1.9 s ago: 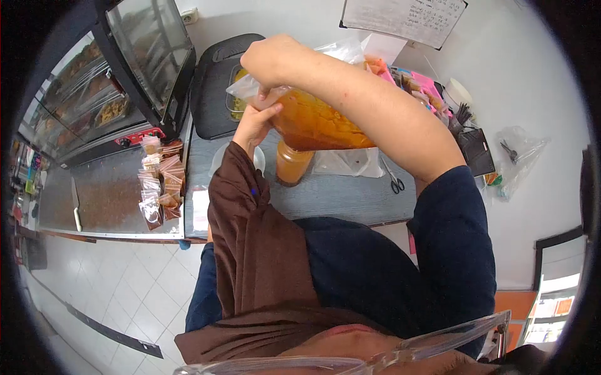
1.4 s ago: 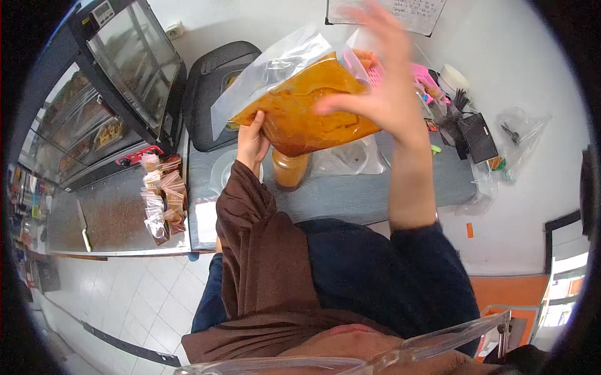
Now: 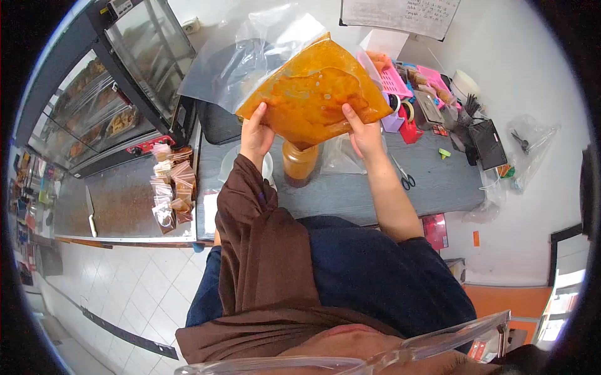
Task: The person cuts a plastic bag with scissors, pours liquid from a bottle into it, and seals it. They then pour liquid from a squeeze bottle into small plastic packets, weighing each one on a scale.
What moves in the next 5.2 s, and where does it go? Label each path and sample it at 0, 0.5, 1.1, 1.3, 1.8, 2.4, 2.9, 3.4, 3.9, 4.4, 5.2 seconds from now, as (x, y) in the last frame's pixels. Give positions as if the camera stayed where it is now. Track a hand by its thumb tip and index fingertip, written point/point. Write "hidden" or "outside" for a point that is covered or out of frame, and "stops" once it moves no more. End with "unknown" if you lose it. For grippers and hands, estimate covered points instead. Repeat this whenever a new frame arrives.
left hand: (262, 105)/(264, 91) (262, 106)/(263, 92) (264, 110)/(264, 97) (269, 111)/(269, 98) (272, 113)/(272, 102) (270, 116)/(268, 104) (266, 121)/(266, 103) (264, 116)/(264, 99) stops

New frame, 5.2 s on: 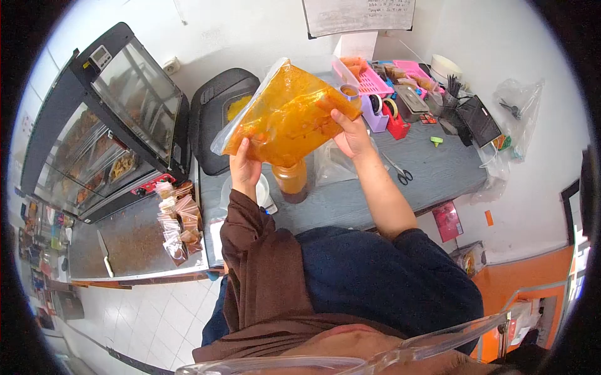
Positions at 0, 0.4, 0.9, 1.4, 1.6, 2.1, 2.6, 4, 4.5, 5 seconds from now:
large plastic bag of orange sauce: (285, 113) (290, 114) (304, 146) (353, 95) (376, 115) (367, 145) (381, 172) (486, 247) (483, 246) (483, 256)
large empty clear plastic bag: (332, 165) (332, 165) (332, 165) (332, 165) (332, 165) (332, 165) (383, 153) hidden hidden hidden
left hand: (246, 140)/(243, 125) (249, 143)/(246, 129) (267, 165)/(267, 156) (307, 135)/(314, 117) (346, 150)/(346, 130) (340, 176)/(331, 167) (367, 191)/(348, 171) (467, 249)/(469, 246) (477, 245)/(476, 243) (420, 270)/(417, 264)
right hand: (334, 111)/(327, 95) (329, 116)/(324, 99) (305, 167)/(304, 138) (348, 129)/(351, 101) (374, 143)/(380, 125) (368, 165)/(365, 151) (368, 189)/(360, 179) (467, 258)/(470, 258) (463, 263)/(465, 262) (438, 274)/(437, 270)

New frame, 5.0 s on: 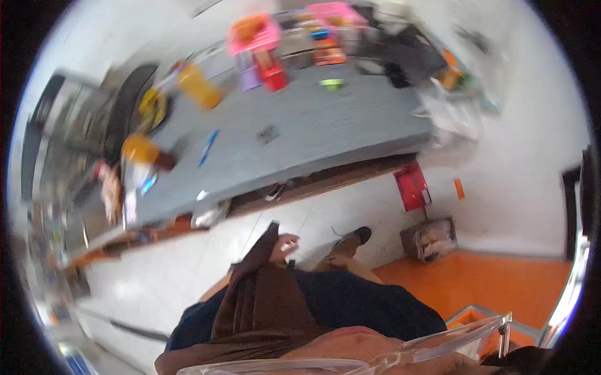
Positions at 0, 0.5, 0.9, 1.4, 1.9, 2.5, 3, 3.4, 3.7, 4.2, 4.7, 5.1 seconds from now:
orange squeeze bottle: (146, 153) (146, 153) (146, 153) (146, 153) (146, 153) (146, 153) (152, 161) (145, 166) (147, 171) (145, 165) (146, 168) (159, 167)
green nozzle cap: (331, 84) (331, 84) (331, 84) (331, 84) (335, 81) (153, 127) (124, 155) (128, 153) (134, 157) (141, 153) stops
left hand: (296, 248)/(298, 241) (232, 336)/(233, 337) (243, 327)/(245, 328) (196, 293)/(192, 290) (161, 249)/(153, 241) (142, 166)/(123, 156) (145, 162)/(137, 149) (145, 170)/(138, 151) (143, 177)/(141, 150) (160, 177)/(134, 166) (162, 177)/(142, 169) (174, 171)/(153, 162)
right hand: (360, 255)/(363, 249) (259, 276)/(266, 272) (243, 256)/(250, 255) (240, 141)/(244, 127) (321, 85)/(348, 70) (155, 131)/(150, 113) (124, 160)/(121, 151) (129, 162)/(126, 147) (133, 173)/(124, 156) (134, 168)/(133, 149) stops

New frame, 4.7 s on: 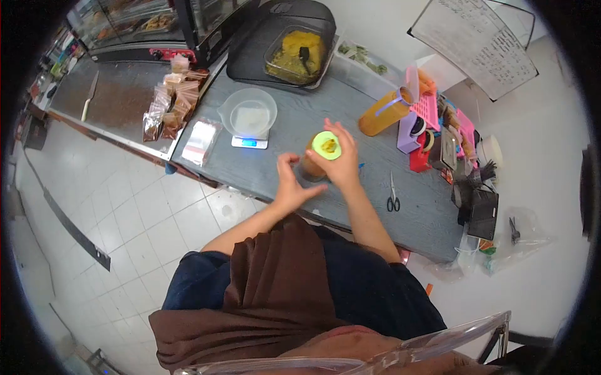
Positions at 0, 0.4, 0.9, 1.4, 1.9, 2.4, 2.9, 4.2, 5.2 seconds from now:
orange squeeze bottle: (315, 162) (319, 167) (324, 171) (328, 180) (340, 179) (327, 183) (322, 173) (333, 142) (341, 140)
green nozzle cap: (327, 145) (330, 151) (339, 161) (339, 170) hidden hidden hidden (360, 128) (361, 128)
clear zip bag packaging sleeve: (200, 142) (200, 142) (200, 142) (200, 142) (200, 142) (200, 142) (200, 142) (203, 135) (245, 154)
left hand: (323, 186)/(295, 147) (331, 186)/(311, 151) (338, 185)/(323, 153) (333, 195)/(325, 161) (288, 198)/(296, 183) outside outside (208, 153)/(190, 133) (240, 171)/(236, 132)
right hand: (309, 155)/(324, 129) (313, 160)/(330, 135) (321, 168)/(337, 148) (316, 190)/(348, 161) (374, 157)/(360, 151) (360, 158)/(341, 154) (349, 145)/(333, 142) (334, 130)/(373, 124) (271, 154)/(263, 143)

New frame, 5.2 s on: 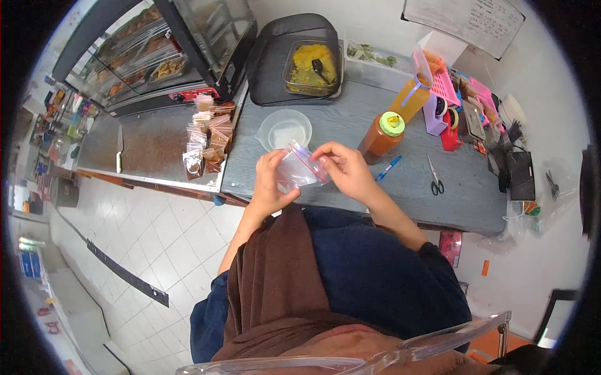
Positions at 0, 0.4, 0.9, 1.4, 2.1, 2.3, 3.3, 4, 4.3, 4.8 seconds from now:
clear zip bag packaging sleeve: (299, 170) (296, 174) (273, 177) (238, 170) (243, 168) stops
stack of small zip bags: hidden hidden (300, 160) (328, 128) (311, 168) (317, 166) (344, 134) stops
thin bunch of small zip bags: hidden hidden hidden hidden hidden (292, 163) (277, 175) (308, 189) (312, 195) (312, 177)
left hand: (295, 187)/(284, 152) (290, 191)/(285, 158) (273, 193)/(259, 157) (262, 158)/(249, 146) (294, 155)/(308, 154) (299, 156)/(305, 155) (270, 169)/(275, 167) (301, 173)/(318, 159) (317, 172)/(324, 163) (326, 179)/(323, 170)
right hand: (321, 165)/(311, 156) (303, 175)/(301, 164) (308, 157)/(306, 158) (330, 138)/(332, 137) (314, 164)/(314, 154) (315, 164)/(315, 156) (321, 157)/(328, 147) (318, 175)/(318, 154) (332, 171)/(332, 167) (327, 181)/(328, 179)

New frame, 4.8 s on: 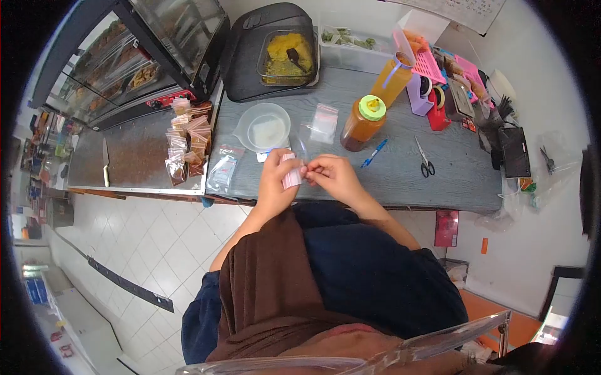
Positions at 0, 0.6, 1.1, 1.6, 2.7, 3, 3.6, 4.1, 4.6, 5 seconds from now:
orange squeeze bottle: (362, 126) (362, 126) (362, 126) (350, 114) (350, 102) (348, 111) (355, 127) stops
green nozzle cap: (372, 107) (372, 107) (372, 107) (315, 136) (308, 133) (340, 98) (363, 113) stops
thin bunch of small zip bags: (290, 172) (296, 180) (288, 166) (279, 161) (277, 171) (262, 132) (302, 187) (300, 171) (305, 173) (307, 173)
single small zip bag: (303, 156) (303, 166) (303, 158) (296, 160) (292, 167) (277, 136) stops
left hand: (305, 172)/(301, 164) (304, 176)/(299, 172) (310, 173)/(301, 143) (302, 174)/(296, 140) (288, 162)/(293, 130) (280, 143)/(273, 112) (314, 166)/(320, 155) (310, 160)/(298, 151) (308, 171)/(305, 164) (314, 176)/(311, 167)
right hand: (307, 175)/(308, 173) (315, 172)/(315, 165) (352, 136)/(383, 121) (350, 121)/(349, 100) (350, 109)/(338, 92) (334, 130)/(358, 99) (322, 169)/(320, 153) (323, 160)/(326, 156) (316, 169)/(318, 169) (318, 166)/(314, 155)

